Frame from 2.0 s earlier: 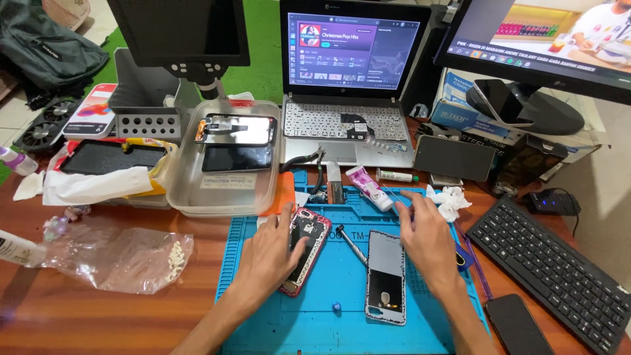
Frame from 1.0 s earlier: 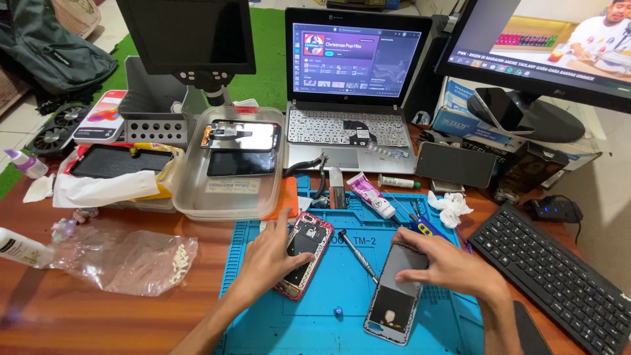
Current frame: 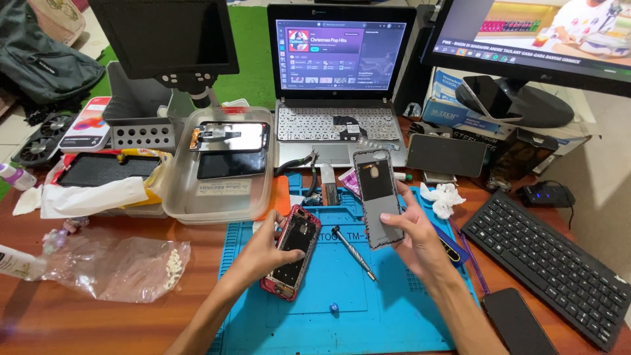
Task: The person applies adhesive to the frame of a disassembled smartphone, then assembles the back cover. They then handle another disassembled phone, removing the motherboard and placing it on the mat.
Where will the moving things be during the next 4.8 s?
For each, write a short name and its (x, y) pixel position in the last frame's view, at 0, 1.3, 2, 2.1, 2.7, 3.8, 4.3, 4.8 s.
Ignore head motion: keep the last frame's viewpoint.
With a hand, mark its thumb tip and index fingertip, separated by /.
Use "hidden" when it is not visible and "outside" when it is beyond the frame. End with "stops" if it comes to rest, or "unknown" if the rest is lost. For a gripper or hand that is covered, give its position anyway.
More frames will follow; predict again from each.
red phone body: (295, 249) (308, 228) (309, 234) (309, 234) (310, 234) (310, 235) (298, 226) (297, 227)
red phone back cover with grey inside: (379, 198) (327, 212) (318, 232) (318, 232) (316, 232) (314, 233) (300, 226) (299, 227)
left hand: (305, 259)/(290, 232) (301, 229)/(289, 185) (307, 236)/(297, 188) (308, 237)/(298, 189) (308, 236)/(297, 188) (312, 241)/(298, 188) (293, 222)/(277, 183) (290, 222)/(280, 184)
right hand: (383, 220)/(389, 184) (331, 245)/(333, 202) (317, 256)/(318, 213) (318, 256)/(319, 213) (316, 258)/(317, 216) (316, 258)/(315, 217) (305, 285)/(307, 231) (315, 271)/(311, 236)

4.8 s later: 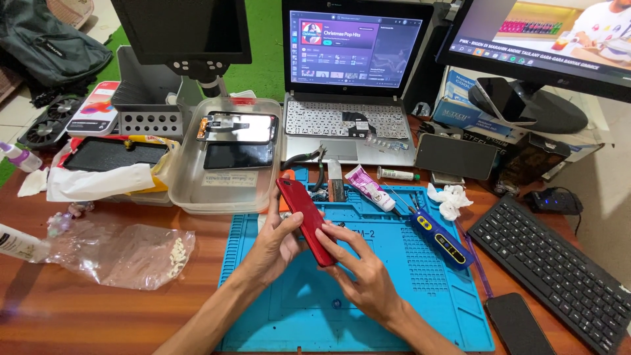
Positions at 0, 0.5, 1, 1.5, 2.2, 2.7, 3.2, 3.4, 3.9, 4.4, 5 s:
red phone body: (306, 223) (312, 226) (316, 229) (315, 231) (319, 245) (324, 248) (333, 260) (333, 261) (336, 269) (334, 281) (328, 260)
red phone back cover with grey inside: (308, 223) (313, 226) (317, 229) (315, 231) (319, 245) (324, 248) (333, 260) (333, 261) (336, 269) (334, 279) (328, 259)
left hand: (300, 217)/(289, 179) (291, 214)/(305, 188) (292, 214)/(321, 202) (302, 212)/(330, 210) (324, 244)/(328, 210) (327, 253)/(332, 212) (335, 269)/(343, 220) (334, 269)/(342, 221) (341, 277)/(353, 240) (345, 287)/(359, 247) (337, 265)/(345, 227)
right hand: (322, 268)/(320, 233) (327, 271)/(332, 232) (324, 277)/(333, 244) (313, 279)/(317, 262) (342, 253)/(346, 257) (340, 251)/(333, 256) (357, 247)/(341, 244) (357, 246)/(347, 244) (354, 239)/(349, 243) (349, 238)/(347, 250) (361, 237)/(346, 242)

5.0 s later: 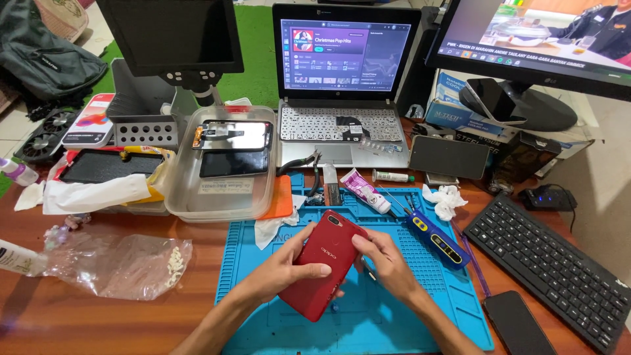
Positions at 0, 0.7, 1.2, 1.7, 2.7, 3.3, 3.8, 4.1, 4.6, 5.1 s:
red phone body: (323, 263) (325, 264) (318, 249) (310, 232) (336, 239) (336, 241) (329, 239) (331, 228) (320, 233) (318, 233)
red phone back cover with grey inside: (323, 262) (325, 264) (317, 248) (309, 232) (336, 236) (336, 236) (329, 235) (331, 227) (328, 223) (326, 219)
left hand: (331, 268)/(339, 230) (330, 271)/(339, 227) (324, 250)/(324, 214) (313, 235)/(318, 208) (321, 248)/(324, 239) (316, 240)/(324, 224) (311, 240)/(320, 226) (311, 233)/(292, 193) (316, 238)/(320, 230) (315, 239)/(319, 216)
right hand: (355, 240)/(341, 245) (355, 245)/(343, 249) (344, 248)/(348, 246) (305, 289)/(288, 278) (358, 248)/(350, 229) (351, 254)/(349, 235) (343, 250)/(335, 234) (356, 240)/(354, 226) (334, 254)/(335, 232) (338, 248)/(333, 222)

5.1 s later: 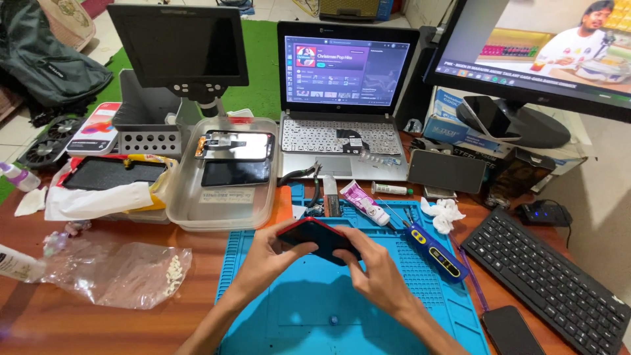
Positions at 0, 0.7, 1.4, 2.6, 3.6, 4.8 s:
red phone body: (317, 242) (206, 173) (224, 202) (230, 203) stops
red phone back cover with grey inside: (325, 227) (199, 170) hidden hidden hidden hidden
phone display panel with flex cable: (235, 146) (235, 146) (235, 146) (237, 137) (236, 134) (283, 184)
left hand: (315, 246)/(319, 224) (188, 179)/(185, 170) (203, 197)/(204, 186) (212, 150)/(225, 124) (208, 158)/(225, 127) (251, 218)/(263, 174)
right hand: (337, 256)/(332, 230) (246, 176)/(211, 159) (223, 201)/(223, 183) (251, 156)/(252, 130) (238, 157)/(249, 132) (293, 209)/(301, 172)

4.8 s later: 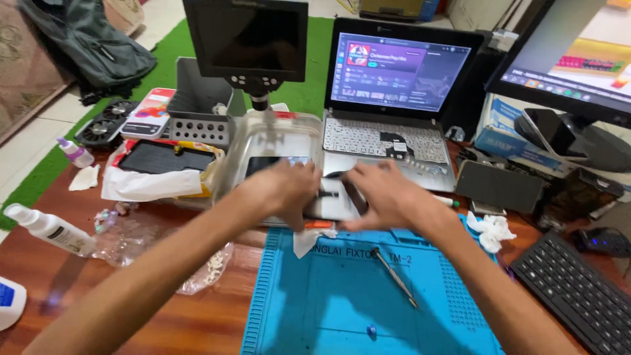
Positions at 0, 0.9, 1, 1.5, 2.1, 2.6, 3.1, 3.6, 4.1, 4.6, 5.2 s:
phone display panel with flex cable: (330, 199) (360, 286) (358, 286) (355, 286) (352, 284) (353, 285) (354, 283) (353, 283) (354, 286) (358, 243) (388, 268)
black phone frame with battery: (353, 197) (393, 299) (392, 297) (387, 295) (384, 302) (387, 294) stops
small red phone part: hidden hidden (391, 282) (390, 283) (388, 277) (419, 249) (415, 252) (417, 253) hidden hidden hidden
left hand: (295, 232)/(309, 187) (324, 305)/(347, 255) (332, 309)/(346, 256) (337, 309)/(345, 262) (336, 309)/(342, 259) (339, 312)/(342, 260) (338, 311)/(342, 259) (337, 310)/(341, 261) (334, 308)/(340, 264) (352, 264)/(349, 224) (358, 276)/(370, 233)
right hand: (342, 229)/(351, 189) (367, 324)/(374, 254) (369, 320)/(375, 254) (377, 313)/(382, 280) (386, 288)/(388, 274) (422, 257)/(415, 245) (419, 259)/(410, 253) (421, 260)/(413, 240) (410, 259)/(406, 240) (403, 272)/(401, 245) (392, 286)/(381, 261)

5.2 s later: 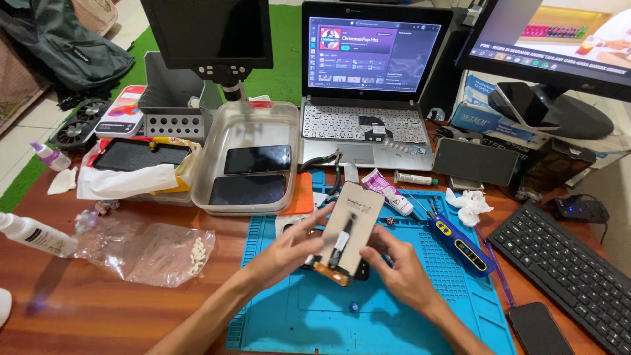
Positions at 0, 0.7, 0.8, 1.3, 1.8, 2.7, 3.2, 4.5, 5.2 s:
phone display panel with flex cable: (349, 231) (396, 248) (398, 249) (407, 245) (393, 260) (398, 266) stops
phone motherboard: hidden (295, 243) (294, 247) (297, 245) (279, 202) (277, 209) (273, 210) (287, 212) (280, 217)
left hand: (320, 240)/(337, 204) (306, 263)/(303, 226) (301, 276)/(296, 234) (304, 270)/(299, 231) (291, 224)/(280, 182) (284, 207)/(288, 190) (277, 210)/(282, 180) (288, 239)/(291, 176) (287, 207)/(291, 207)
right hand: (361, 252)/(352, 231) (388, 224)/(399, 224) (394, 224)/(406, 227) (408, 216)/(416, 229) (382, 235)/(395, 237) (298, 252)/(298, 235) (304, 236)/(303, 234) (296, 239)/(302, 239) (292, 240)/(298, 239)

